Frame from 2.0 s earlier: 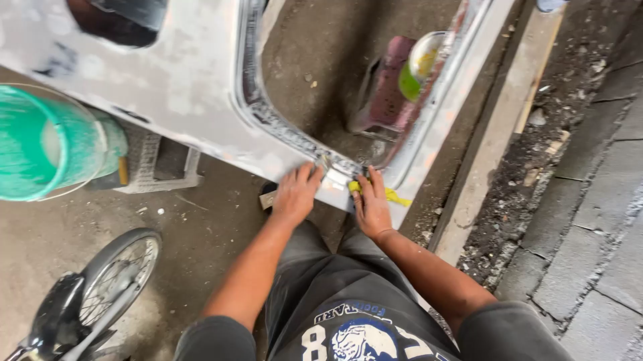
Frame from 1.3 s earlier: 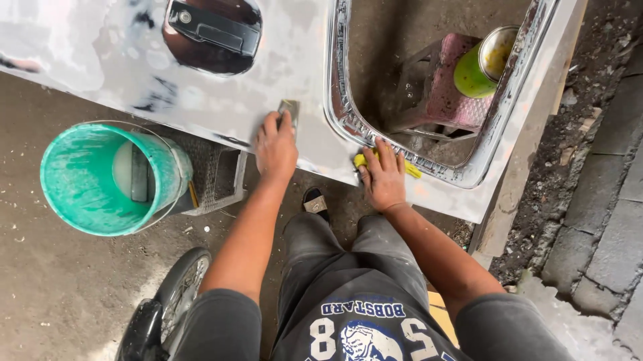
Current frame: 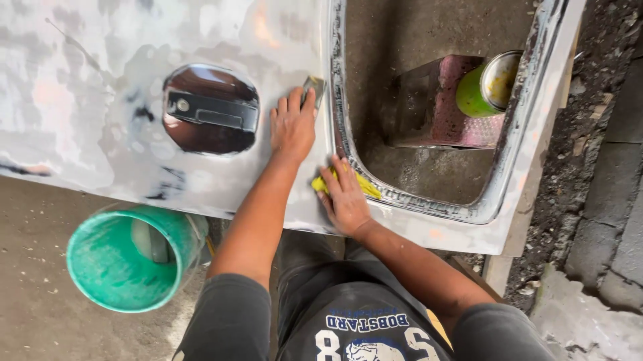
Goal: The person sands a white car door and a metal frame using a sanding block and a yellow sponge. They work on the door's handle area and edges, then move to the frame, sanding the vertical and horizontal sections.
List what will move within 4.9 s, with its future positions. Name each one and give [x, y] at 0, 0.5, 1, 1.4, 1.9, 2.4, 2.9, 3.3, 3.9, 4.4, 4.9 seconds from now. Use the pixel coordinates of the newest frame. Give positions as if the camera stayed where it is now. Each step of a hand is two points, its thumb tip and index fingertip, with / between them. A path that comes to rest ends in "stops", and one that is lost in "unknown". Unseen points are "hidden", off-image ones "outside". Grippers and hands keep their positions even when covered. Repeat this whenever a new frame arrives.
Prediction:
gray sanding block: [312, 93] [313, 92] [307, 81] [310, 84] [310, 106] [267, 135] [208, 139] [211, 144] [215, 140] [201, 139] [175, 134]
yellow and gray sponge cloth: [342, 183] [346, 123] [274, 109] [267, 123] [292, 163] [250, 172] [206, 174] [186, 194] [260, 148] stops
left hand: [313, 117]/[311, 95] [313, 111]/[313, 91] [282, 131]/[285, 118] [286, 160]/[273, 123] [292, 184]/[294, 167] [252, 194]/[252, 175] [222, 202]/[220, 181] [201, 161]/[208, 140] [232, 170]/[223, 139] [227, 171]/[207, 131] [212, 167]/[190, 127]
right hand: [318, 196]/[321, 171] [339, 124]/[354, 112] [301, 113]/[306, 100] [301, 98]/[319, 81] [314, 124]/[312, 107] [278, 140]/[276, 124] [222, 145]/[215, 137] [194, 200]/[194, 182] [264, 159]/[265, 144] stops

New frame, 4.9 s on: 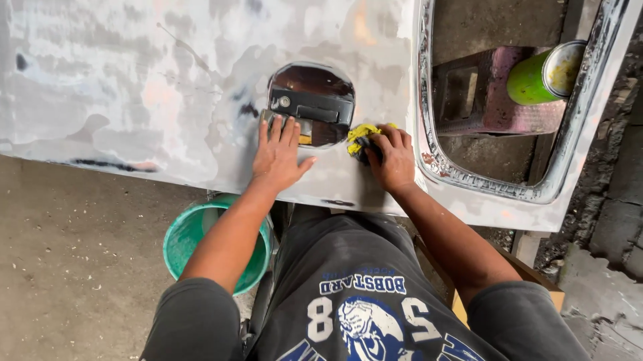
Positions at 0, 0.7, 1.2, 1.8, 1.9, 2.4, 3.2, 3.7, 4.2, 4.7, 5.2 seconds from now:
gray sanding block: [287, 127] [293, 126] [307, 129] [293, 130] [287, 128] [312, 139] [308, 135] [281, 125] [277, 124] [314, 134] [314, 132]
yellow and gray sponge cloth: [365, 141] [366, 140] [367, 139] [368, 140] [367, 139] [354, 118] [353, 104] stops
left hand: [321, 158]/[299, 121] [321, 159]/[300, 121] [345, 163]/[316, 124] [323, 163]/[300, 127] [328, 162]/[302, 126] [344, 176]/[320, 135] [332, 172]/[316, 129] [313, 167]/[295, 124] [321, 163]/[297, 121] [349, 172]/[326, 129] [343, 174]/[326, 130]
right hand: [369, 150]/[372, 135] [369, 150]/[372, 134] [369, 149]/[372, 135] [371, 151]/[373, 136] [370, 151]/[372, 136] [357, 141]/[349, 115] [355, 125]/[358, 99] stops

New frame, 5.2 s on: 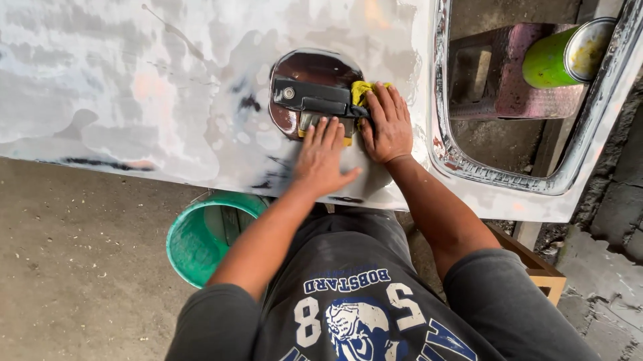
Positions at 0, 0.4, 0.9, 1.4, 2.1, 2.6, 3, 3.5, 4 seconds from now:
gray sanding block: [325, 126] [327, 127] [292, 120] [298, 123] [308, 123] [303, 122] [300, 123] [336, 125] [320, 123]
left hand: [356, 171]/[336, 123] [358, 170]/[337, 122] [328, 167]/[307, 120] [329, 155]/[304, 116] [310, 144]/[306, 128] [299, 146]/[308, 129] [285, 150]/[303, 127] [340, 152]/[341, 130] [327, 147]/[328, 125]

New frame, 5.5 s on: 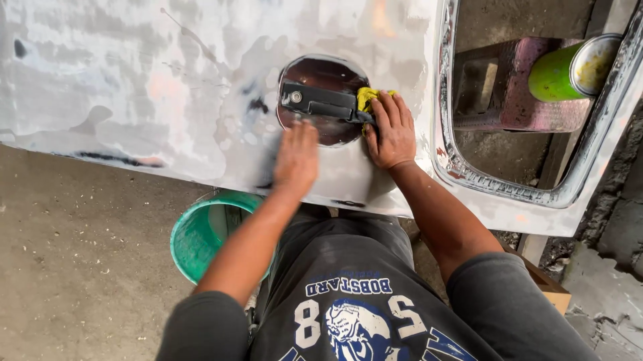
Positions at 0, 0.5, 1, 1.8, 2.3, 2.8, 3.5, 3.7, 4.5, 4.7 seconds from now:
gray sanding block: [302, 126] [338, 132] [331, 133] [310, 132] [301, 128] [314, 135] [298, 125] [274, 128] [271, 134] [293, 87]
yellow and gray sponge cloth: [369, 101] [366, 106] [368, 102] [368, 101] [371, 103] [368, 101] [371, 103] [347, 124] [338, 131] [391, 95]
left hand: [308, 150]/[309, 125] [339, 157]/[340, 134] [331, 155]/[334, 134] [318, 157]/[318, 134] [307, 156]/[307, 132] [320, 158]/[322, 135] [300, 149]/[305, 125] [277, 157]/[280, 132] [278, 166]/[274, 137] [293, 120]/[292, 91]
right hand: [368, 128]/[373, 100] [368, 129]/[375, 101] [367, 128]/[373, 100] [367, 128]/[374, 100] [370, 128]/[375, 100] [369, 124]/[375, 97] [372, 127]/[377, 101] [346, 146]/[348, 125] [353, 148]/[345, 128] [397, 100]/[405, 78]

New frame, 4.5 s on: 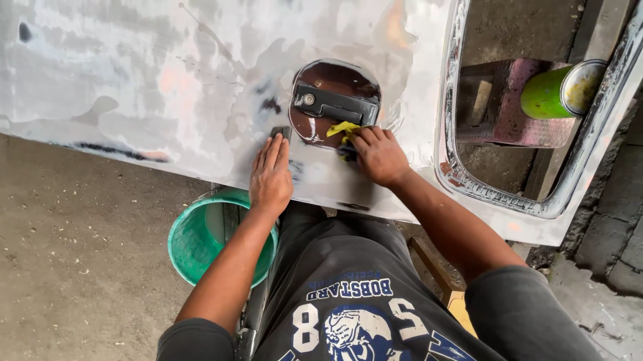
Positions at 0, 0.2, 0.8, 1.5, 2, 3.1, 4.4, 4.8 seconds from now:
gray sanding block: [280, 136] [307, 92] [330, 85] [345, 75] [352, 74] [336, 64] [351, 77] [361, 88]
yellow and gray sponge cloth: [346, 136] [399, 105] [404, 86] [403, 88] [393, 88] stops
left hand: [285, 168]/[284, 139] [304, 123]/[306, 95] [315, 91]/[328, 80] [339, 77]/[336, 70] [349, 71]/[350, 58] [334, 69]/[329, 57] [346, 86]/[343, 72] [358, 95]/[353, 82]
right hand: [360, 154]/[353, 134] [405, 109]/[413, 89] [389, 101]/[415, 72] [382, 88]/[405, 58] [387, 99]/[398, 71] stops

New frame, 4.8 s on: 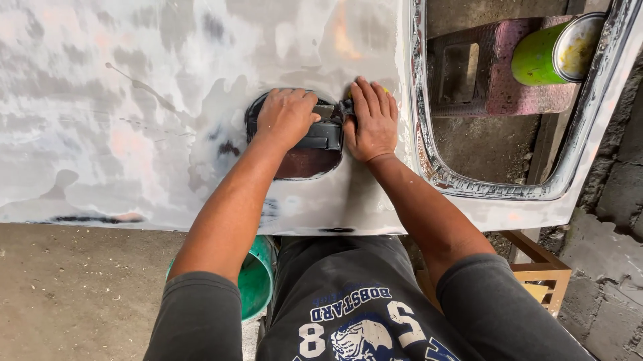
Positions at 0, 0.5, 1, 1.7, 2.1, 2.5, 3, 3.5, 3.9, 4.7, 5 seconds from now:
gray sanding block: [320, 111] [312, 107] [328, 113] [327, 113] [315, 109] [320, 110] [324, 110] [332, 113] [319, 103] [250, 104] [229, 145]
yellow and gray sponge cloth: [356, 103] [356, 103] [356, 103] [352, 105] [353, 104] [353, 104] [352, 104] [353, 104] [353, 102] [355, 101] [290, 105]
left hand: [318, 119]/[310, 107] [310, 112]/[302, 105] [327, 119]/[318, 112] [325, 120]/[316, 112] [316, 115]/[307, 108] [317, 116]/[308, 109] [321, 117]/[313, 108] [331, 120]/[323, 113] [318, 111]/[307, 101] [253, 114]/[236, 107] [237, 147]/[219, 152]
right hand: [350, 120]/[356, 84] [351, 121]/[356, 83] [350, 120]/[357, 82] [351, 121]/[358, 82] [351, 122]/[358, 83] [351, 122]/[357, 83] [350, 120]/[356, 83] [351, 121]/[358, 83] [351, 120]/[357, 83] [347, 119]/[354, 83] [267, 122]/[252, 91]

